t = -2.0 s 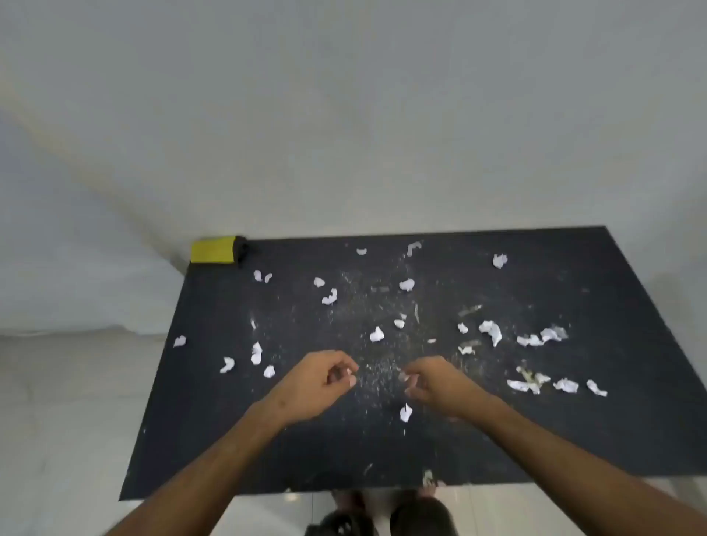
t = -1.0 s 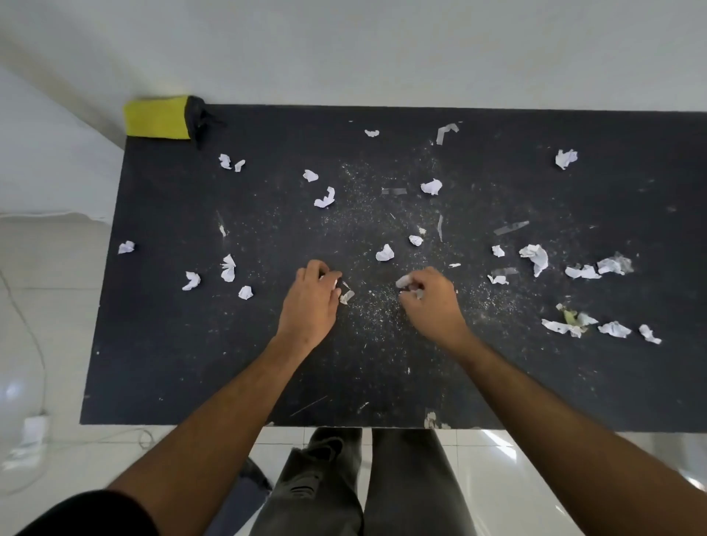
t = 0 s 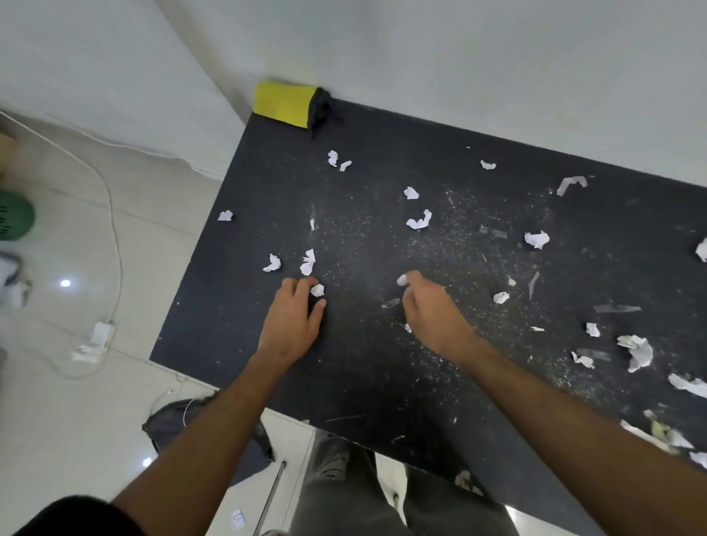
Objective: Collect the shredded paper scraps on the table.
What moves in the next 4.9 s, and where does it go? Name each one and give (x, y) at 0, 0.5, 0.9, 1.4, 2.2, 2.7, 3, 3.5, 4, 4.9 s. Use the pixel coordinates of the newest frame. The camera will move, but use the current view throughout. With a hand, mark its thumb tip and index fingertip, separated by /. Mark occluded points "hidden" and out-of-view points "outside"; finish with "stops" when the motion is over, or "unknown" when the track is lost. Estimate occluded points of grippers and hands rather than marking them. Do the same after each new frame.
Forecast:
small crumpled paper scrap: (317, 291) (260, 289) hidden hidden hidden hidden hidden hidden hidden hidden
left hand: (320, 300)/(314, 287) (263, 289)/(269, 282) (277, 272)/(268, 258) (238, 250)/(243, 255) (257, 195)/(258, 199) (335, 158)/(338, 151) (328, 159)/(332, 156) (349, 164)/(347, 167) (404, 183)/(411, 177) (442, 234)/(449, 247)
right hand: (411, 289)/(403, 286) (298, 267)/(309, 243) (313, 260)/(315, 267) (309, 268)/(315, 259) (341, 227)/(332, 228) (399, 196)/(396, 207) (437, 210)/(442, 213) (438, 213)/(437, 226) (511, 239)/(493, 247) (562, 254)/(551, 259)

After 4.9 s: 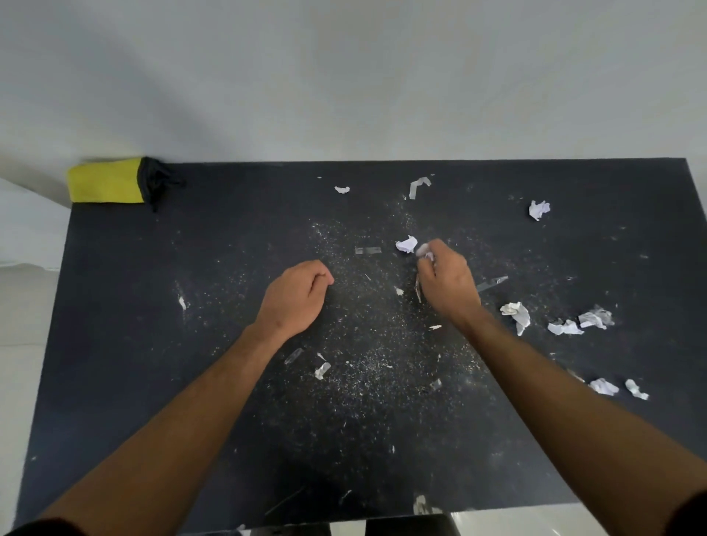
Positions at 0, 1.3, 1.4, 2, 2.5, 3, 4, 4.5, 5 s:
twisted paper scrap: (479, 341) (479, 341) (479, 341) (479, 341) (479, 341) (479, 341) (479, 341) (480, 358) hidden
small folded tape scrap: (321, 370) (321, 370) (321, 370) (320, 371) (335, 364) hidden hidden hidden hidden
left hand: (316, 272)/(329, 281) (311, 246)/(319, 244) (300, 276)/(313, 275) (294, 361)/(298, 337) (296, 352)/(299, 351) (287, 358)/(286, 363) (405, 340)/(414, 335) (437, 380)/(441, 364) (436, 383)/(434, 388)
right hand: (427, 255)/(420, 262) (400, 275)/(389, 285) (380, 296)/(376, 310) (323, 366)/(323, 364) (341, 363)/(338, 366) (365, 367)/(351, 367) (488, 342)/(484, 344) (473, 355)/(470, 351) (517, 357)/(514, 364)

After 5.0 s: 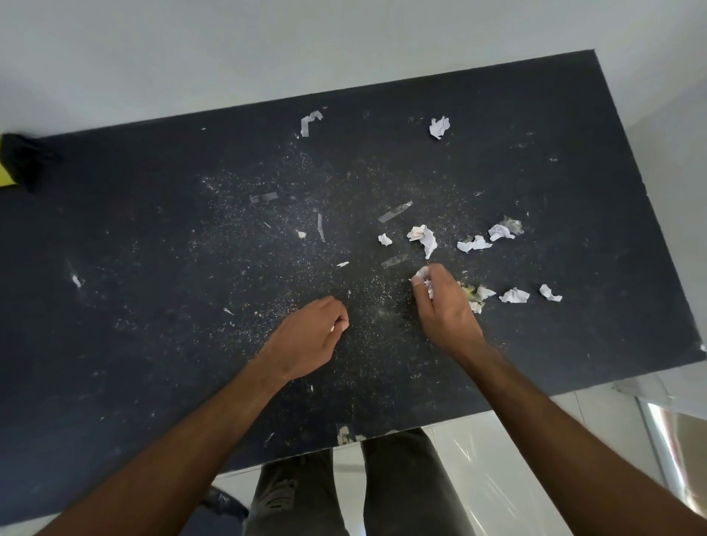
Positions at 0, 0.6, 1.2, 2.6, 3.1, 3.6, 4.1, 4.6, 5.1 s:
clear tape strip: (320, 227) (320, 227) (320, 227) (320, 227) (321, 226) (335, 219) (307, 251) hidden hidden
left hand: (343, 318)/(344, 324) (336, 289)/(343, 286) (334, 272)/(344, 280) (309, 267)/(315, 265) (325, 237)/(317, 216) (319, 223)/(318, 229) (298, 260)/(294, 259) (295, 349)/(295, 346) (278, 332)/(281, 330)
right hand: (417, 277)/(417, 286) (403, 261)/(404, 245) (407, 251)/(411, 266) (405, 210)/(410, 213) (381, 244)/(384, 238) (395, 253)/(385, 245) (348, 248)/(370, 246) (359, 245)/(368, 252) (363, 251)/(371, 254)

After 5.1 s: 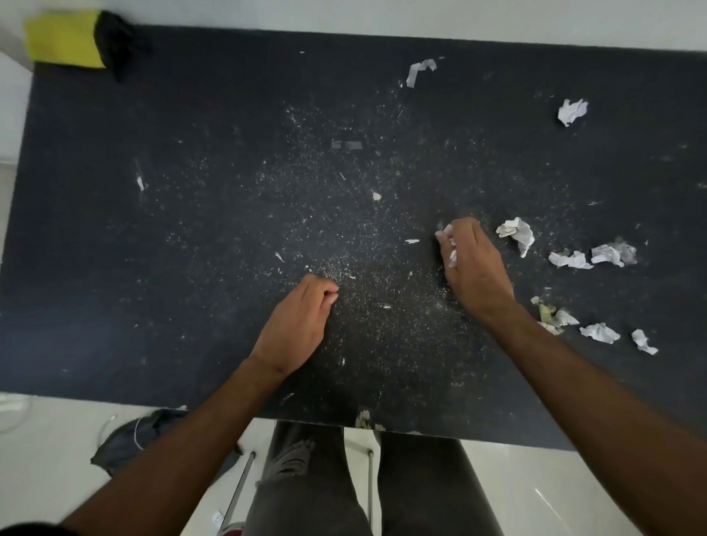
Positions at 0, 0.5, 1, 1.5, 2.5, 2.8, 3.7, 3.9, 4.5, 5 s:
bent tape strip: (419, 70) (419, 70) (419, 70) (419, 70) (429, 87) hidden hidden hidden hidden hidden
left hand: (329, 295)/(331, 293) (337, 166)/(341, 177) (349, 136)/(349, 146) (336, 109)/(340, 119) (425, 63)/(416, 86) (468, 139)/(441, 146) (423, 104)/(432, 121) (407, 125)/(417, 138) (435, 129)/(431, 113) (490, 119)/(479, 126)
right hand: (443, 235)/(450, 241) (419, 173)/(429, 186) (412, 171)/(429, 185) (439, 122)/(444, 119) (475, 68)/(479, 99) (548, 164)/(556, 168) (518, 207)/(506, 205) (476, 256)/(483, 252) (510, 230)/(503, 215) (607, 192)/(598, 203)

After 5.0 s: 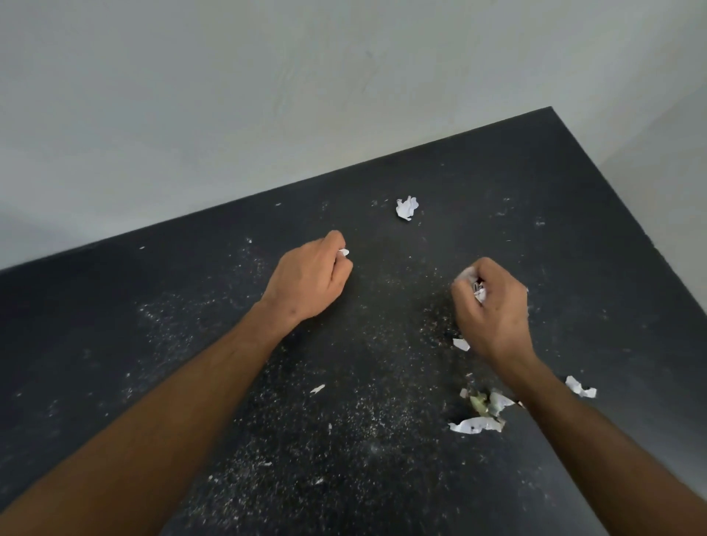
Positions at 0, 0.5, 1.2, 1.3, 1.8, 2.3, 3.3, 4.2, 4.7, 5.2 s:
long crumpled paper scrap: (461, 344) (461, 344) (461, 344) (481, 341) (472, 334) (457, 341) hidden hidden hidden hidden
crumpled paper with tape: (507, 314) (507, 314) (537, 322) (542, 323) (566, 336) (564, 317) (624, 345) hidden hidden hidden
bunch of paper scraps: hidden hidden hidden hidden hidden hidden hidden hidden (641, 321) (660, 312)
left hand: (339, 250)/(334, 258) (422, 215)/(423, 191) (466, 319)/(469, 314) (477, 343)/(477, 323) (468, 331)/(459, 335) (454, 340)/(475, 339) (470, 392)/(478, 391) (598, 325)/(609, 320) (637, 308)/(636, 283) (682, 291)/(684, 265)
right hand: (465, 280)/(463, 293) (540, 301)/(552, 305) (554, 313)/(554, 316) (562, 318)/(559, 317) (574, 326)/(584, 337) (606, 351)/(603, 354) (609, 344)/(600, 349) (680, 319)/(672, 327) (684, 313)/(654, 288) (689, 288)/(678, 290)

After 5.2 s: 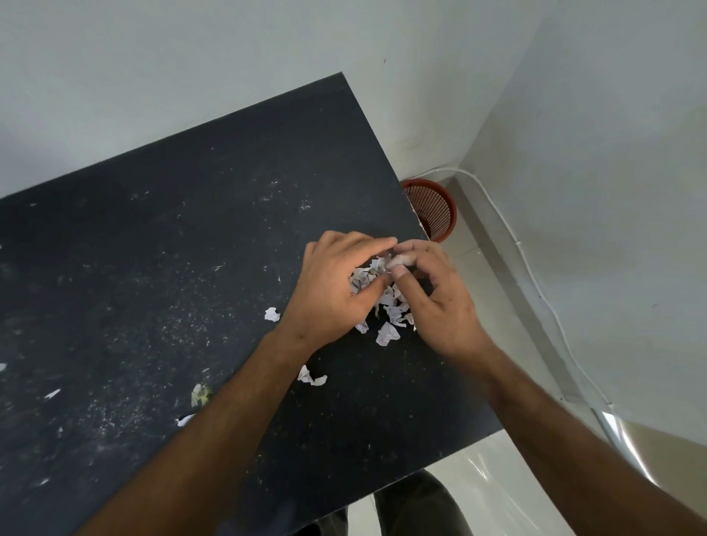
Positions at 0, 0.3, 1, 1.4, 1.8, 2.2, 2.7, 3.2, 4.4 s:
crumpled paper scrap: (267, 390) (267, 390) (267, 390) (267, 390) (267, 390) (267, 390) (274, 319) hidden hidden
twisted paper scrap: (312, 377) (312, 377) (312, 377) (312, 377) (311, 379) (283, 366) hidden hidden hidden
green-stained paper scrap: (198, 399) hidden hidden hidden (208, 408) (193, 417) (193, 404) (140, 400) (329, 287)
bunch of paper scraps: (382, 293) (383, 301) (369, 300) (369, 300) (369, 300) (369, 300) (369, 300) (369, 300) (376, 294)
left hand: (385, 271)/(393, 242) (383, 264)/(394, 260) (356, 265)/(369, 267) (311, 285)/(318, 291) (208, 430)/(207, 381) (187, 424)/(195, 384) (178, 407)/(184, 399) (126, 405)/(136, 396) (354, 327)/(322, 258)
right hand: (396, 266)/(386, 269) (397, 265)/(391, 276) (404, 261)/(398, 260) (367, 288)/(361, 284) (295, 393)/(285, 362) (272, 372)/(262, 368) (261, 323)/(259, 325) (262, 313)/(269, 321) (392, 312)/(406, 244)

